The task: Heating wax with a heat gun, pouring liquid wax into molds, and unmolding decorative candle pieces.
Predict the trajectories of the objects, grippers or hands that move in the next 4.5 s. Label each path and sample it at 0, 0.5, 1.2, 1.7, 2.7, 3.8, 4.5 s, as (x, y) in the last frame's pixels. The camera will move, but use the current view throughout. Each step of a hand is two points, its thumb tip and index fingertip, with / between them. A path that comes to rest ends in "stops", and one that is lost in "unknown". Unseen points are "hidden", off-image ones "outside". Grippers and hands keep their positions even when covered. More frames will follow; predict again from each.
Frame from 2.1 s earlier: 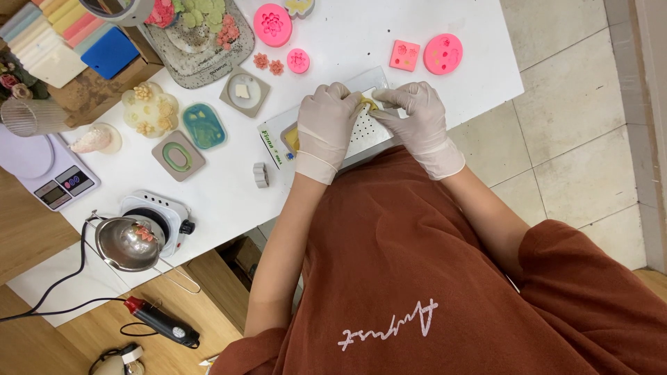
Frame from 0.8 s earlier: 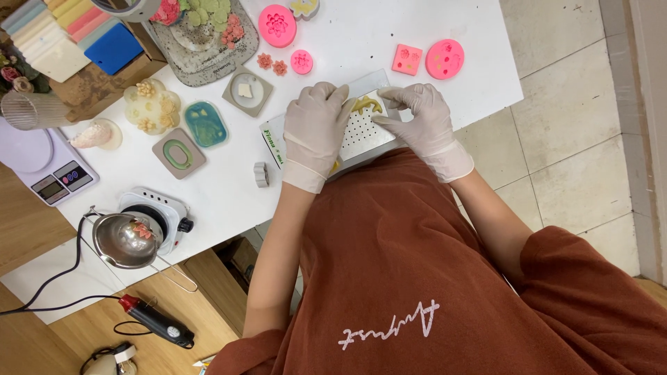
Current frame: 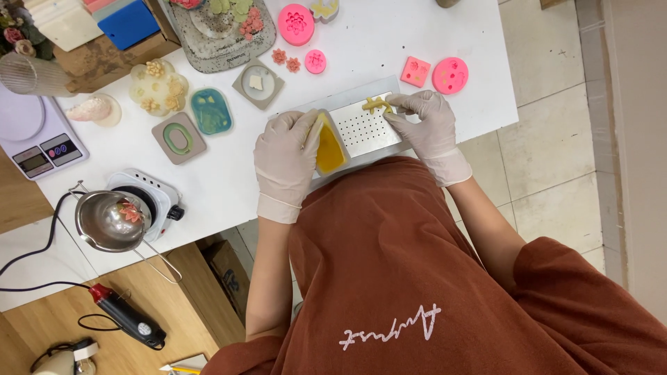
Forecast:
translucent silicone lizard mold: (324, 9) (324, 9) (324, 9) (324, 9) (324, 9) (324, 9) outside
yellow wax lizard: (324, 8) (324, 8) (324, 8) (324, 8) (324, 8) (324, 8) outside
small gray silicone mold: (261, 167) (261, 167) (261, 167) (261, 167) (261, 167) (257, 139) (223, 187)
left hand: (319, 126)/(315, 113) (318, 134)/(312, 123) (270, 190)/(267, 180) (268, 196)/(266, 185) (270, 209)/(257, 199) (253, 143)/(252, 140) (266, 190)/(262, 190)
right hand: (387, 118)/(390, 98) (394, 108)/(400, 92) (390, 103)/(404, 98) (394, 96)/(406, 91) (432, 59)/(437, 52) (414, 11)/(410, 9) outside

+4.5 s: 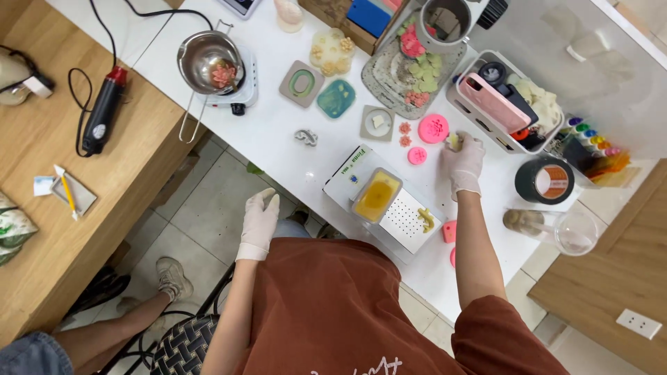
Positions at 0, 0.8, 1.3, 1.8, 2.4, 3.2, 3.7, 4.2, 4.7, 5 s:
translucent silicone lizard mold: (454, 141) (355, 196) (290, 185) (308, 195) (333, 197) (335, 206) (334, 203) (342, 191) (341, 185) (346, 188)
yellow wax lizard: (453, 140) (354, 196) (290, 188) (307, 197) (331, 198) (335, 206) (334, 203) (342, 191) (341, 185) (348, 188)
left hand: (277, 198)/(272, 192) (341, 193)/(351, 176) (284, 176)/(295, 162) (307, 186)/(317, 178) (326, 180)/(338, 179) (331, 185)/(338, 187) (330, 179)/(338, 186) (330, 175)/(343, 178) (333, 180)/(342, 171) (336, 184)/(344, 173)
right hand: (446, 145)/(461, 131) (340, 206)/(375, 190) (306, 191)/(312, 184) (317, 200)/(321, 198) (345, 205)/(347, 204) (357, 199)/(350, 205) (358, 195)/(348, 197) (365, 188)/(354, 194) (364, 199)/(351, 190) (342, 200)/(349, 193)

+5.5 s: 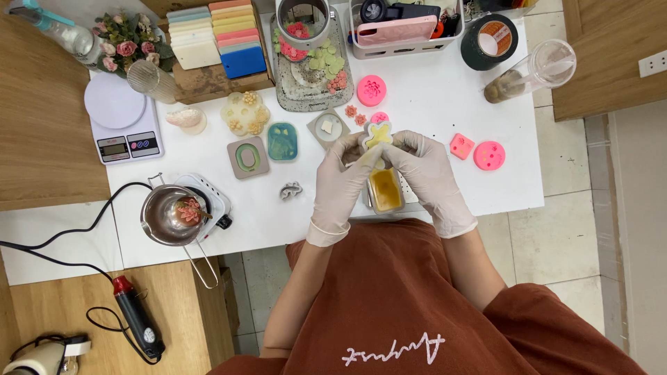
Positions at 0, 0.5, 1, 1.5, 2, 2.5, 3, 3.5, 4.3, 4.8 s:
left hand: (372, 150)/(368, 138) (368, 150)/(366, 140) (366, 147)/(367, 138) (358, 146)/(361, 134) (356, 144)/(357, 128) (359, 146)/(359, 129) (359, 145)/(359, 130) (353, 144)/(356, 128) stops
right hand: (383, 147)/(381, 152) (381, 149)/(377, 147) (382, 147)/(380, 151) (380, 149)/(375, 143) (373, 149)/(370, 133) (376, 149)/(373, 132) (378, 149)/(373, 132) (376, 148)/(368, 137) (380, 153)/(377, 148) (375, 152)/(370, 146)

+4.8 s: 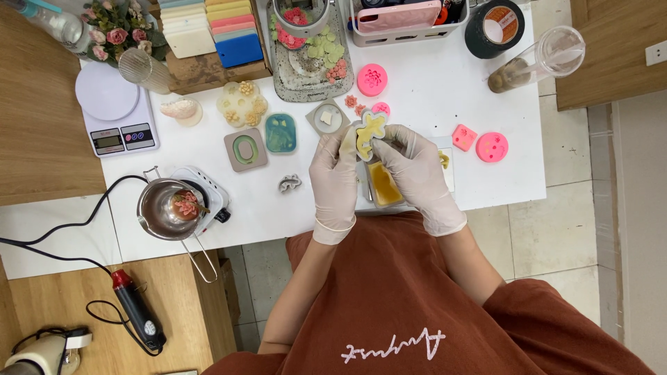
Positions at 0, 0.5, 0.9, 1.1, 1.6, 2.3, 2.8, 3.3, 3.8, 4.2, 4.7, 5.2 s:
translucent silicone lizard mold: (369, 133) (367, 131) (366, 134) (368, 141) (368, 145) (366, 148) (366, 150) (369, 149) (368, 148) (364, 146) (341, 130) (342, 130)
yellow wax lizard: (369, 131) (367, 130) (366, 134) (368, 142) (367, 153) (363, 156) (365, 159) (367, 157) (366, 158) (362, 155) (356, 137) hidden
left hand: (352, 138)/(357, 124) (350, 135)/(354, 123) (343, 136)/(351, 123) (351, 136)/(359, 122) (359, 135)/(362, 127) (353, 134)/(359, 131) (356, 138)/(360, 135) (360, 136)/(362, 133) (358, 138)/(361, 133) (352, 134)/(359, 132) (344, 133)/(334, 125) (359, 135)/(337, 129)
right hand: (376, 144)/(371, 138) (375, 141)/(371, 130) (388, 130)/(373, 124) (385, 132)/(378, 130) (385, 140)/(380, 135) (382, 144)/(374, 139) (381, 153)/(374, 143) (382, 149)/(375, 139) (382, 150)/(374, 141) (377, 146)/(370, 138) (367, 138)/(361, 111) (369, 133)/(353, 131)

